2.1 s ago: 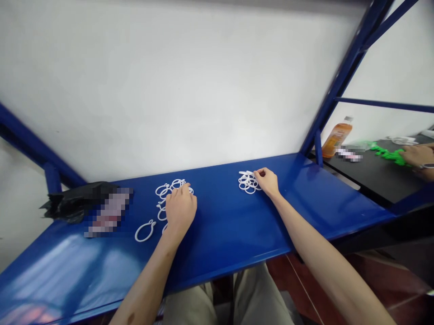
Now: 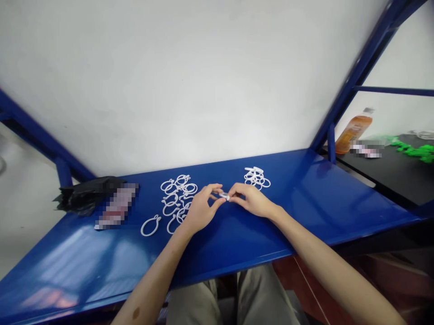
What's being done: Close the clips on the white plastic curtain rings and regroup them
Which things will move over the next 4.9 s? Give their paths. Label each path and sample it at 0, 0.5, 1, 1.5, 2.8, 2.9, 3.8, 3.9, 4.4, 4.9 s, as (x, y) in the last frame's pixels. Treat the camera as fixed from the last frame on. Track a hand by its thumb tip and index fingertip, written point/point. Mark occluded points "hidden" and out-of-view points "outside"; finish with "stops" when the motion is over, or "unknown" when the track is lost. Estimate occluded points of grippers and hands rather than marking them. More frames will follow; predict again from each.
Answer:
white plastic curtain ring: (223, 196) (268, 176) (265, 173) (265, 173) (265, 173) (265, 173) hidden hidden hidden hidden
white plastic curtain ring: (191, 188) (192, 189) (195, 188) (224, 191) (227, 194) (226, 197) (263, 178) (264, 178) (265, 180) hidden
left hand: (222, 197)/(221, 186) (193, 193)/(193, 189) (194, 188)/(195, 189) (222, 196)/(225, 195) (220, 191)/(222, 190) (222, 193)/(223, 192) (212, 193)/(209, 192) (212, 196)/(206, 193) (208, 197)/(207, 198) (213, 193)/(215, 195)
right hand: (231, 197)/(229, 198) (266, 177)/(264, 177) (272, 175)/(267, 172) (228, 195)/(227, 190) (230, 198)/(227, 187) (229, 197)/(226, 191) (260, 174)/(260, 177) (264, 174)/(264, 176) (267, 177)/(266, 178) (262, 173)/(261, 174)

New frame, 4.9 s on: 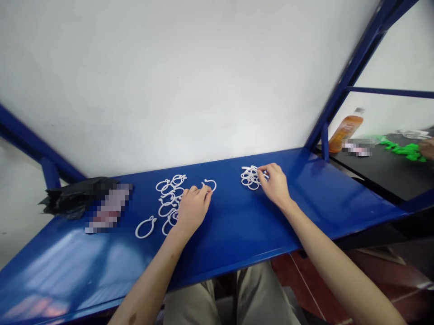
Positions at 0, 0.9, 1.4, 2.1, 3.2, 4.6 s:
white plastic curtain ring: (210, 186) (226, 204) (251, 181) (262, 181) (266, 181) hidden
white plastic curtain ring: hidden (185, 202) hidden hidden (227, 194) (259, 180)
left hand: (210, 192)/(212, 194) (220, 200)/(223, 202) (210, 193)/(206, 188) (204, 198)/(202, 195) (227, 200)/(227, 203) (204, 191)/(201, 191)
right hand: (258, 171)/(257, 173) (229, 201)/(229, 205) (243, 181)/(247, 183) (257, 182)/(261, 182) (231, 196)/(231, 191) (256, 177)/(253, 178)

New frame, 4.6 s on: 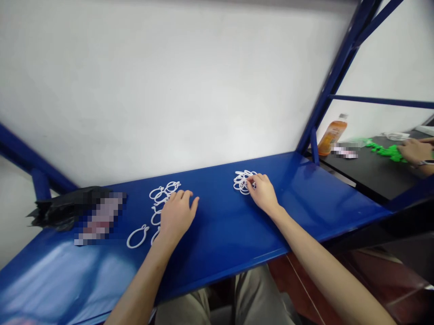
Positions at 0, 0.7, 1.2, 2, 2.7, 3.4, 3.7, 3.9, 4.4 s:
white plastic curtain ring: hidden (197, 207) (197, 213) (206, 199) (210, 208) (248, 181) (247, 179) hidden hidden
left hand: (197, 197)/(195, 197) (195, 203)/(203, 198) (197, 204)/(204, 200) (203, 196)/(204, 196) (207, 204)/(205, 206) (199, 203)/(198, 201) (199, 204)/(208, 198) (200, 208)/(204, 200) (212, 209)/(211, 192)
right hand: (248, 181)/(246, 182) (251, 180)/(250, 181) (212, 214)/(213, 208) (207, 207)/(209, 194) (213, 202)/(210, 206) (247, 178)/(249, 180) (247, 176)/(248, 177) (233, 181)/(232, 183) (215, 201)/(210, 199)

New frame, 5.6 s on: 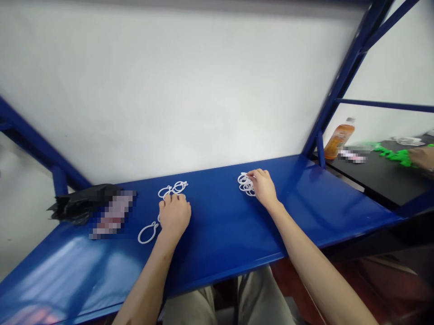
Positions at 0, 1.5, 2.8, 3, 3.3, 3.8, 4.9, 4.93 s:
white plastic curtain ring: hidden (218, 199) (223, 200) (223, 201) (221, 206) (215, 208) (221, 189) (225, 186)
left hand: (187, 202)/(182, 200) (218, 203)/(218, 198) (218, 203)/(220, 197) (218, 203)/(220, 202) (214, 201)/(217, 204) (209, 199)/(214, 198) (210, 198)/(210, 193) (211, 198)/(210, 194)
right hand: (250, 175)/(247, 177) (223, 196)/(218, 195) (224, 199)/(222, 201) (224, 200)/(216, 195) (223, 200)/(215, 198) (217, 205)/(215, 204) (228, 189)/(226, 189) (231, 187)/(229, 186)

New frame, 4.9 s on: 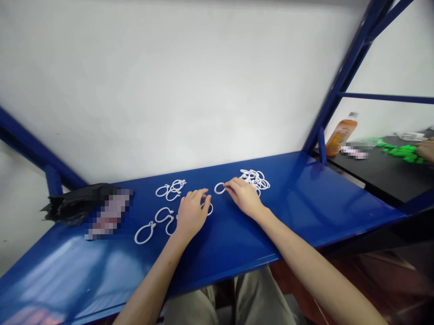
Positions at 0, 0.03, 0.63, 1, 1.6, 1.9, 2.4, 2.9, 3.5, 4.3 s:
white plastic curtain ring: (220, 188) (224, 184) (236, 180) (235, 180) (235, 180) (235, 180) (235, 180) (235, 180) (235, 180) hidden
white plastic curtain ring: (208, 209) (208, 209) (208, 209) (211, 204) (219, 198) (216, 202) (215, 202) (212, 208) (248, 179) hidden
white plastic curtain ring: (172, 194) (172, 194) (172, 194) (172, 194) (172, 194) (172, 194) (172, 194) (172, 194) (182, 197) (213, 201)
left hand: (208, 196)/(208, 191) (209, 197)/(209, 193) (213, 211)/(210, 198) (213, 207)/(212, 191) (216, 203)/(214, 196) (212, 198)/(213, 207) (211, 199)/(213, 204) (210, 199)/(213, 199) (184, 200)/(183, 196) (212, 197)/(212, 195)
right hand: (227, 187)/(224, 187) (230, 185)/(228, 185) (243, 177)/(242, 177) (222, 195)/(217, 192) (222, 193)/(219, 191) (218, 197)/(218, 199) (216, 200)/(217, 201) (218, 203)/(214, 203) (246, 177)/(244, 177) (217, 201)/(217, 200)

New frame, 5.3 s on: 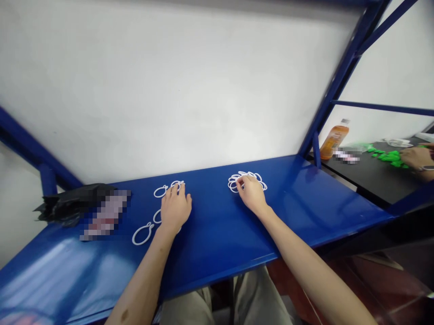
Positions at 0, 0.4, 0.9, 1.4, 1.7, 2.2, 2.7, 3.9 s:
white plastic curtain ring: (176, 186) (181, 189) (188, 194) (190, 195) (189, 192) (212, 199) (213, 202) (245, 187)
white plastic curtain ring: (178, 185) (178, 185) (178, 185) (178, 185) (178, 185) (178, 185) (178, 185) (196, 199)
left hand: (188, 195)/(184, 185) (187, 197)/(186, 196) (189, 198)/(187, 194) (189, 198)/(188, 199) (188, 195)/(188, 196) (208, 195)/(209, 193) (211, 200)/(213, 201) (199, 198)/(197, 197)
right hand: (238, 182)/(237, 185) (241, 181)/(240, 184) (240, 180)/(238, 183) (234, 182)/(234, 186) (231, 186)/(229, 188) (216, 202)/(215, 196) (218, 202)/(212, 202) (244, 187)/(243, 187)

